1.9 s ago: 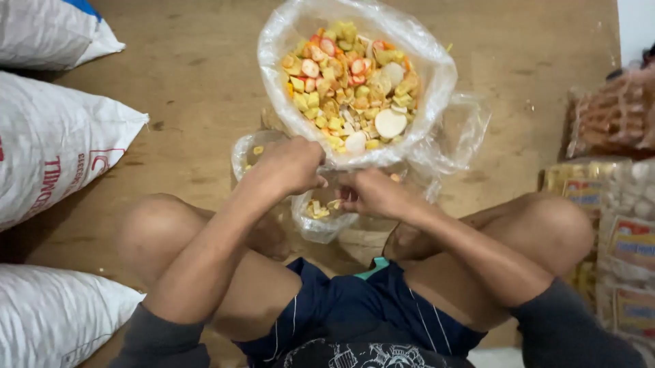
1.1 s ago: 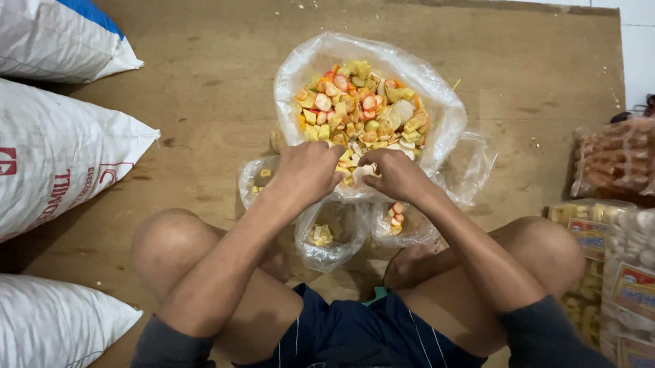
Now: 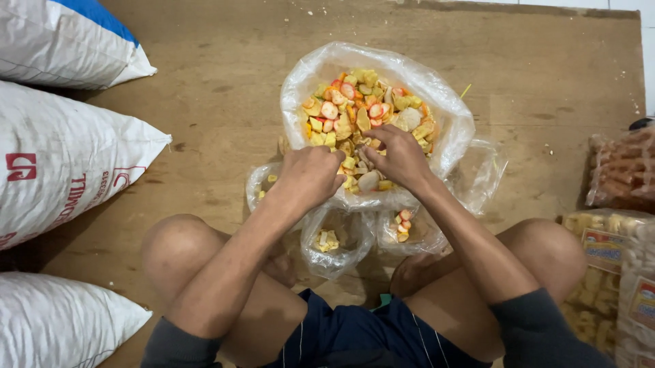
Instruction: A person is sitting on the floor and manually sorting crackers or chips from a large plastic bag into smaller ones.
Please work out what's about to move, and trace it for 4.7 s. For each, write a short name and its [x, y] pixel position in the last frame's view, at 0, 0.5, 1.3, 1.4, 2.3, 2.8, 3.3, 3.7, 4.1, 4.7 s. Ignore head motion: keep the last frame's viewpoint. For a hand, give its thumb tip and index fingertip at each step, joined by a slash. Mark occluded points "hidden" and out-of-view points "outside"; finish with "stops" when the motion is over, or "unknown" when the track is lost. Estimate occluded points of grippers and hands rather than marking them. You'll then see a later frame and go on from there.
pale yellow chip: hidden hidden hidden hidden hidden hidden [366, 177] [351, 214] hidden hidden
small yellow cracker piece: hidden hidden hidden hidden hidden hidden hidden hidden [414, 134] [392, 167]
left hand: [340, 179]/[339, 165] [350, 182]/[344, 171] [345, 183]/[343, 176] [343, 179]/[340, 171] [330, 174]/[329, 166] [341, 171]/[345, 150] [354, 172]/[352, 165] [330, 216]/[329, 213] [337, 229]/[337, 215] [338, 211]/[334, 205]
right hand: [365, 150]/[364, 135] [364, 175]/[372, 175] [373, 211]/[362, 197] [390, 184]/[381, 169] [399, 136]/[402, 132] [398, 144]/[400, 138] [377, 180]/[377, 172] [408, 155]/[407, 139] [410, 141]/[408, 130] [396, 143]/[398, 142]

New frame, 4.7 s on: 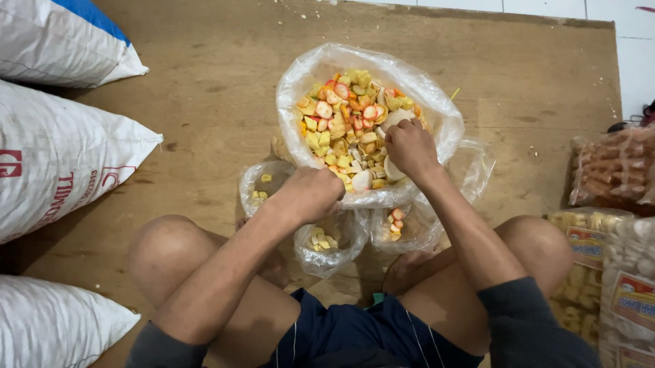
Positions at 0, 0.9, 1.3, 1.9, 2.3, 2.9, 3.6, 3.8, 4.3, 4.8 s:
large oval yellow chip: hidden hidden hidden hidden hidden [359, 142] [363, 209] [353, 225] hidden hidden
small yellow cracker piece: [386, 166] [353, 217] hidden hidden hidden hidden hidden hidden hidden hidden
left hand: [334, 210]/[329, 203] [344, 216]/[337, 214] [337, 233]/[332, 223] [324, 192]/[316, 188] [319, 193]/[311, 191] [325, 191]/[318, 188] [357, 224]/[358, 200] [340, 229]/[341, 209] [329, 201]/[326, 191] [323, 197]/[315, 187]
right hand: [389, 144]/[392, 143] [369, 221]/[368, 217] [388, 165]/[388, 155] [348, 161]/[350, 154] [346, 155]/[346, 152] [369, 145]/[372, 144] [372, 202]/[376, 202] [363, 226]/[365, 225] [373, 177]/[369, 167] [355, 163]/[351, 154]

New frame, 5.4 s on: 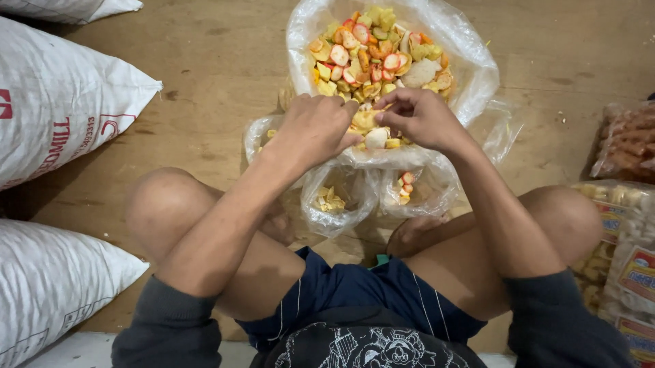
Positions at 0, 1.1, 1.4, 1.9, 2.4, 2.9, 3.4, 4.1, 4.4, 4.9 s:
yellow square cracker: hidden hidden hidden hidden hidden hidden [359, 110] [345, 122] [298, 157] hidden
left hand: [354, 142]/[348, 117] [350, 141]/[340, 131] [346, 135]/[337, 129] [335, 134]/[326, 128] [349, 139]/[344, 116] [287, 152]/[283, 145] [352, 138]/[354, 101] [344, 141]/[344, 113] [292, 166]/[290, 151] [306, 151]/[306, 135]
right hand: [381, 119]/[377, 107] [414, 115]/[408, 103] [385, 126]/[383, 115] [370, 127]/[381, 121] [353, 131]/[351, 118] [368, 130]/[365, 115] [363, 117]/[361, 101] [361, 122]/[353, 109] [362, 132]/[355, 119] [357, 143]/[349, 128]

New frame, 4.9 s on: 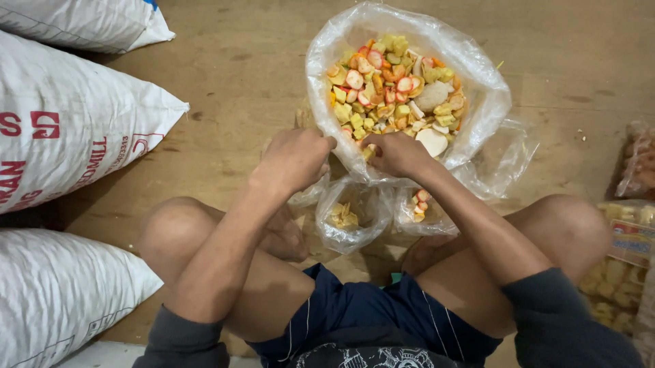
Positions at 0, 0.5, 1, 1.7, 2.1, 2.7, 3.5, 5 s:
yellow square cracker: hidden hidden hidden hidden [379, 116] [332, 131] hidden hidden
left hand: [322, 170]/[323, 155] [368, 146]/[363, 131] [308, 165]/[305, 170] [353, 143]/[348, 133] [381, 133]/[373, 101] [336, 150]/[322, 136] [347, 145]/[347, 117] [332, 159]/[325, 148]
right hand: [372, 163]/[363, 148] [370, 144]/[372, 132] [373, 149]/[368, 121] [371, 144]/[374, 127] [387, 126]/[386, 90] [372, 137]/[363, 109] [371, 122]/[370, 108] [373, 138]/[376, 130]

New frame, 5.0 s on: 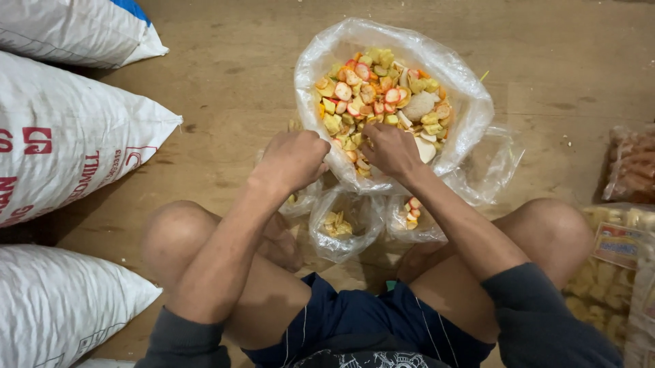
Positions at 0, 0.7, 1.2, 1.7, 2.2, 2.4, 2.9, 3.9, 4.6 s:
red-rimmed round cracker: hidden hidden hidden hidden [382, 121] [400, 116] [397, 120] [411, 118] [436, 197]
left hand: [323, 169]/[315, 158] [348, 153]/[347, 131] [299, 181]/[297, 171] [330, 167]/[328, 151] [368, 151]/[370, 121] [326, 168]/[314, 165] [307, 173]/[312, 169] [312, 175]/[314, 165] [386, 233]/[390, 223]
right hand: [363, 147]/[366, 140] [371, 138]/[368, 127] [400, 104]/[403, 83] [395, 113]/[394, 98] [381, 134]/[387, 120] [399, 128]/[406, 116] [397, 130]/[403, 119] [409, 129]/[415, 114] [442, 209]/[429, 193]

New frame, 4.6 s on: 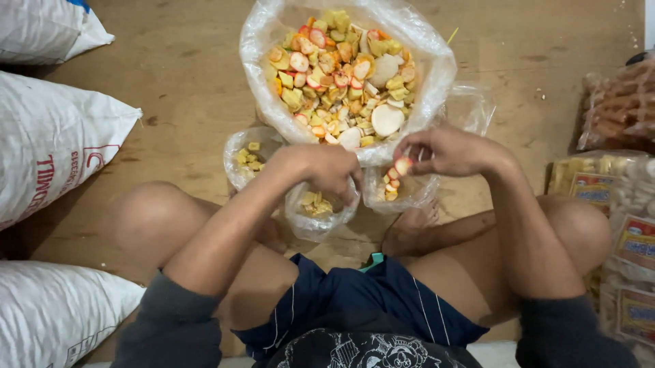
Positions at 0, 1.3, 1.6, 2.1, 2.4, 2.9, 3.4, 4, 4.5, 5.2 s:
left hand: [354, 208]/[360, 197] [333, 122]/[336, 124] [357, 126]/[350, 124] [321, 87]/[308, 72] [288, 68]/[295, 70] [293, 75]/[288, 64] [373, 126]/[369, 104] [323, 124]/[325, 129] [328, 122]/[329, 128] [367, 131]/[372, 130]
right hand: [409, 177]/[396, 163] [371, 122]/[368, 112] [371, 122]/[367, 104] [404, 159]/[402, 154] [409, 179]/[395, 171] [392, 163]/[384, 153] [369, 109]/[366, 94] [397, 168]/[390, 161] [380, 137]/[374, 126] [384, 147]/[380, 139]

